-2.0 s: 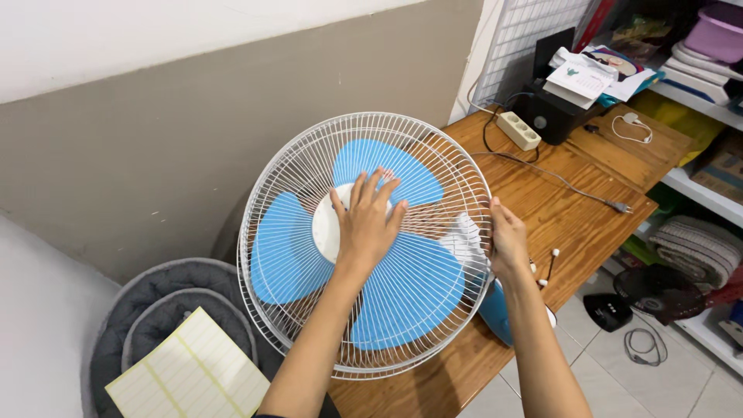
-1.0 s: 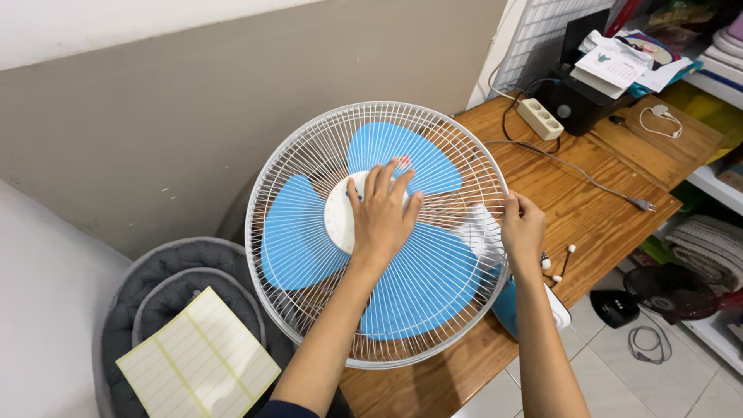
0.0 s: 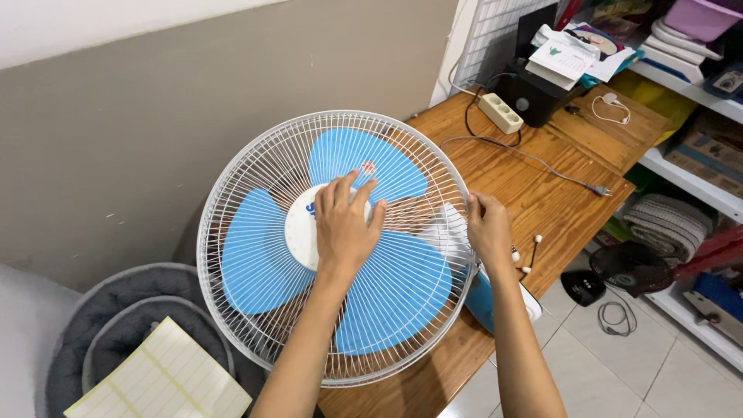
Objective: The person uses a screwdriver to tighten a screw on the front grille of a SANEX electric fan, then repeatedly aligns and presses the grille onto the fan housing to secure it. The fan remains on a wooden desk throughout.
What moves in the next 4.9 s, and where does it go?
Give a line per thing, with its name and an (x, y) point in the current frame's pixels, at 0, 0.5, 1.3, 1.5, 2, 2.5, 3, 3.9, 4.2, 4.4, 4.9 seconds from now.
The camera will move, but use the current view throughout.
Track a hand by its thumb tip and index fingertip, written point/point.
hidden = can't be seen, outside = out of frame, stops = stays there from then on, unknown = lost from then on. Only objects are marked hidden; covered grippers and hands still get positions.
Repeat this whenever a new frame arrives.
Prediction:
left hand: (382, 203)/(373, 183) (383, 203)/(374, 182) (387, 202)/(376, 182) (387, 202)/(376, 181) (386, 201)/(375, 181) (387, 201)/(375, 182) (387, 200)/(375, 181) (414, 236)/(391, 203) (417, 235)/(390, 196) stops
right hand: (471, 195)/(471, 194) (470, 194)/(468, 190) (472, 207)/(466, 196) (477, 222)/(472, 209) (469, 280)/(466, 268) (470, 281)/(466, 274) (473, 279)/(477, 277) (472, 281)/(473, 268) (471, 285)/(472, 288) (463, 301)/(472, 285) (465, 295)/(471, 280)

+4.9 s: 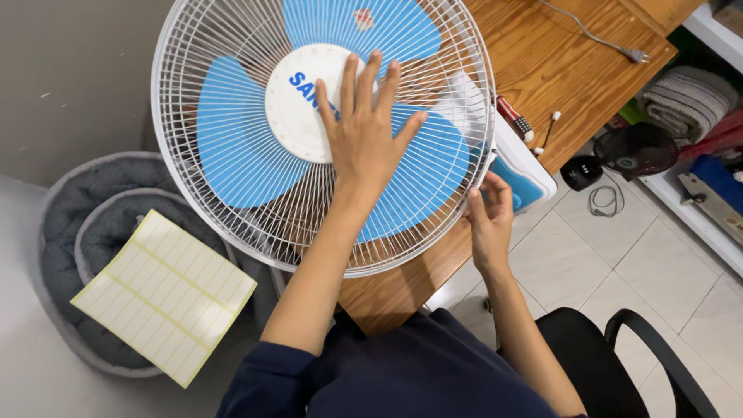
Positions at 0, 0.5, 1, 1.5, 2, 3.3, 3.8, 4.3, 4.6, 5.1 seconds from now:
white wire front fan grille: (323, 103) (326, 104) (322, 101) (322, 96) (321, 86) (325, 79) (334, 79) (338, 81) (339, 81) (337, 92)
left hand: (425, 115)/(395, 65) (406, 114)/(399, 89) (294, 208)/(291, 199) (303, 265)/(278, 267) (287, 256)/(287, 247) (230, 218)/(223, 213) (232, 218)/(241, 212) (227, 212)/(243, 209) (224, 208)/(238, 203) (223, 211)/(234, 205)
right hand: (474, 189)/(482, 172) (478, 189)/(491, 172) (477, 186)/(490, 168) (468, 175)/(473, 157) (467, 174)/(473, 152) (466, 190)/(480, 164) (458, 212)/(467, 194) (441, 225)/(462, 207) (439, 228)/(439, 222) (359, 252)/(427, 230)

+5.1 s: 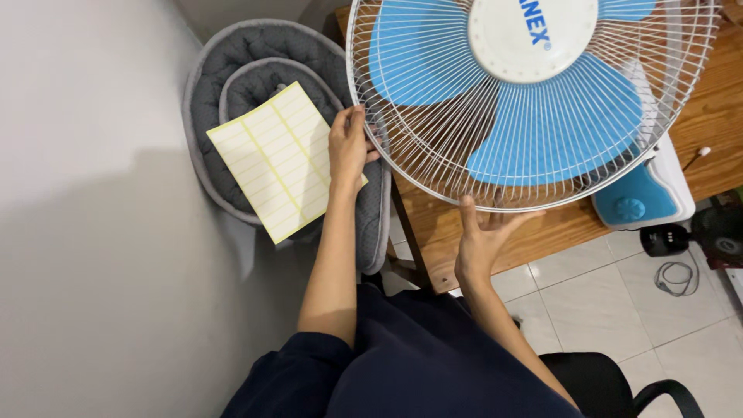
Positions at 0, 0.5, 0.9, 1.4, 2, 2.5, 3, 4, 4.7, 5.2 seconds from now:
white wire front fan grille: (533, 30) (534, 29) (533, 25) (537, 24) (542, 27) (537, 26) (537, 25) (539, 17) (538, 12) (532, 30)
white plastic grille rim ring: (648, 154) (647, 152) (645, 156) (649, 157) (646, 152) (642, 150) (646, 151) (651, 149) (593, 184) (583, 187)
left hand: (360, 108)/(366, 109) (361, 107)/(367, 108) (361, 110)/(366, 112) (358, 85)/(358, 97) (353, 55)/(353, 59) (349, 59)/(358, 63) (351, 58)/(360, 56) (380, 23)/(358, 33) (367, 25)/(350, 26) (371, 25)/(349, 34)
right hand: (466, 198)/(542, 205) (475, 203)/(465, 206) (436, 187)/(432, 178) (451, 180)/(441, 178) (458, 180)/(446, 179) (454, 177)/(437, 180) (452, 177)/(438, 177) (444, 173)/(400, 188) (380, 41)/(367, 10) outside

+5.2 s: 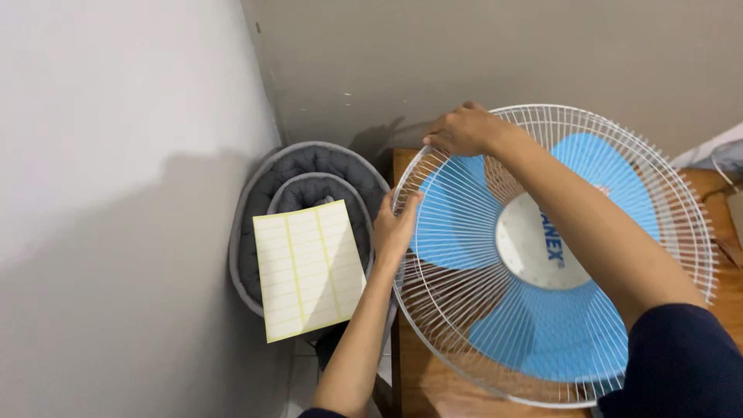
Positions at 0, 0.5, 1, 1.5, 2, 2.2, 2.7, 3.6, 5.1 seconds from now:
white wire front fan grille: (550, 240) (545, 249) (539, 255) (543, 233) (543, 232) (545, 233) (545, 249) (524, 266) (523, 269)
white plastic grille rim ring: (580, 404) (421, 155) (432, 147) (436, 142) (434, 144) (433, 144) (474, 125) (537, 126) (554, 133)
left hand: (420, 194)/(400, 190) (419, 192)/(404, 189) (444, 151)/(423, 173) (450, 148)/(424, 168) (448, 145)/(424, 170) (448, 144)/(426, 170) (445, 152)/(422, 165) (522, 120)/(497, 124) (528, 121)/(501, 134)
right hand: (427, 144)/(433, 144) (444, 134)/(450, 131) (449, 134)/(457, 130) (453, 129)/(476, 138) (452, 130)/(464, 142) (450, 129)/(457, 138) (514, 108)/(513, 116) (556, 125)/(558, 139) (581, 136)/(588, 159)

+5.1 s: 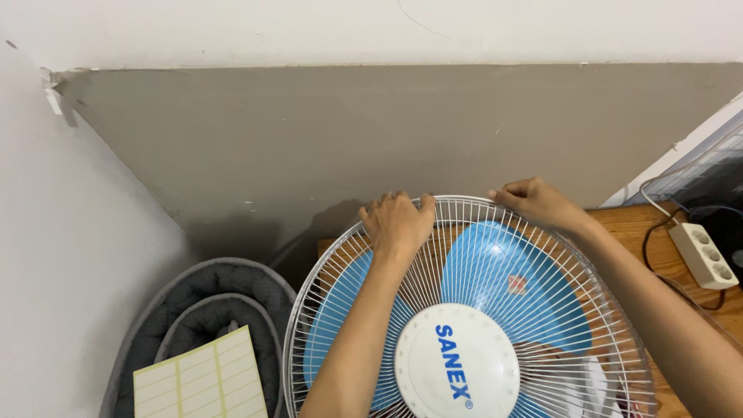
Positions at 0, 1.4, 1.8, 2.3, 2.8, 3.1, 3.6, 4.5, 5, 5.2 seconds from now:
white wire front fan grille: (456, 363) (444, 364) (439, 370) (435, 362) (445, 358) (448, 356) (445, 349) (461, 369) (463, 365) (446, 385)
white plastic grille rim ring: (462, 199) (563, 243) (589, 274) outside outside outside outside outside outside outside
left hand: (428, 197)/(408, 208) (424, 198)/(404, 205) (432, 193)/(416, 192) (610, 374)/(591, 322) (637, 406)/(628, 367) (645, 407)/(638, 370) outside/(640, 370) (655, 414)/(628, 362) outside/(635, 378) outside/(629, 406)
right hand: (492, 196)/(506, 216) (610, 288)/(597, 285) (615, 304)/(605, 292) (626, 306)/(612, 311) (656, 353)/(647, 328) (665, 355)/(648, 342) (659, 374)/(644, 358) outside outside outside

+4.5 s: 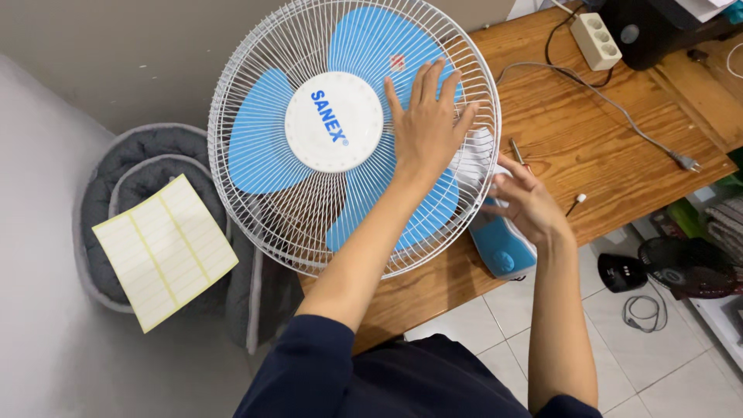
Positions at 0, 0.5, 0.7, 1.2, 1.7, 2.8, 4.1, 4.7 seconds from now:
white wire front fan grille: (333, 122) (332, 116) (321, 134) (322, 137) (331, 131) (329, 138) (330, 119) (332, 119)
white plastic grille rim ring: (482, 195) (481, 190) (478, 197) (478, 192) (477, 209) (486, 195) (475, 214) (472, 219)
left hand: (475, 106)/(454, 74) (478, 120)/(461, 86) (470, 139)/(459, 109) (470, 132)/(459, 106) (459, 117)/(466, 104) (313, 260)/(272, 245) (304, 249)/(274, 253) (300, 249)/(270, 253)
right hand: (497, 180)/(493, 156) (484, 192)/(480, 168) (482, 187)/(480, 164) (478, 187)/(475, 167) (456, 198)/(478, 182) (470, 177)/(495, 178) (471, 207)/(461, 203) (467, 219)/(457, 217)

